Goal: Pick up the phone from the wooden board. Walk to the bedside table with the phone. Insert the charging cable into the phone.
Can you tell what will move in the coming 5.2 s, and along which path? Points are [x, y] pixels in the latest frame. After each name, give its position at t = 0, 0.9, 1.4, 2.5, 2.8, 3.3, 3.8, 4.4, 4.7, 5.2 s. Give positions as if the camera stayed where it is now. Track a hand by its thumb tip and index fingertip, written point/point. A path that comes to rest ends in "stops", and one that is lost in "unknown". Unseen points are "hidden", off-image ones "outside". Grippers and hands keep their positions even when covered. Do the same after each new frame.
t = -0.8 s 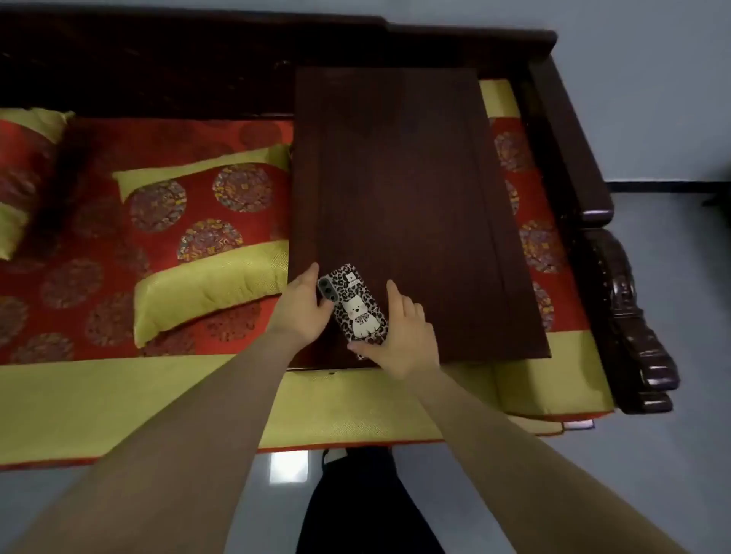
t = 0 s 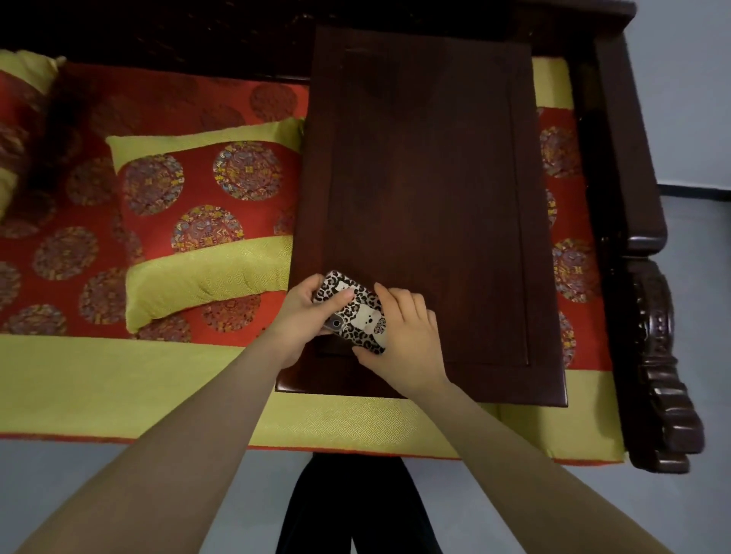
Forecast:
phone in leopard-print case: [354, 313] outside outside outside outside outside outside outside outside outside
left hand: [353, 292]/[347, 288] outside outside outside outside outside outside outside outside outside
right hand: [356, 349]/[377, 286] outside outside outside outside outside outside outside outside outside

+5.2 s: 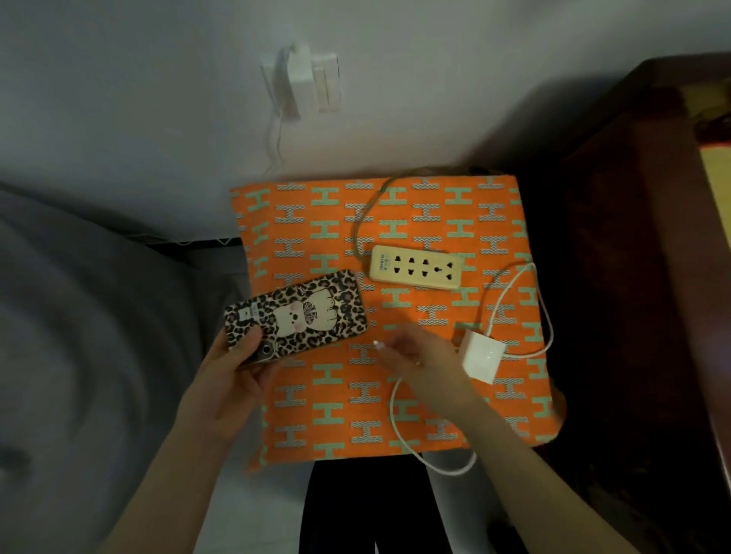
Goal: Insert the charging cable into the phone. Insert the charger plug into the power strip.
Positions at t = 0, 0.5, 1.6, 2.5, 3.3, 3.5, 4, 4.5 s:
phone in leopard-print case: [296, 316] [298, 334] [303, 350] [340, 347] [350, 351] stops
white charging cable: [400, 425] [400, 414] [404, 401] [427, 371] stops
white charger plug: [481, 356] hidden hidden [488, 349] [446, 257] [447, 258] [441, 257] [436, 262]
left hand: [258, 332]/[264, 307] [254, 349]/[270, 328] [262, 367]/[272, 337] [318, 336]/[283, 325] [395, 286]/[398, 248] [401, 287]/[399, 249] [393, 288]/[396, 245] [390, 287]/[397, 242]
right hand: [377, 348]/[380, 348] [385, 331]/[383, 317] [386, 344]/[379, 340] [477, 329]/[516, 317] [428, 252]/[456, 239] [429, 251]/[454, 245] [417, 256]/[445, 244] [420, 260]/[445, 253]

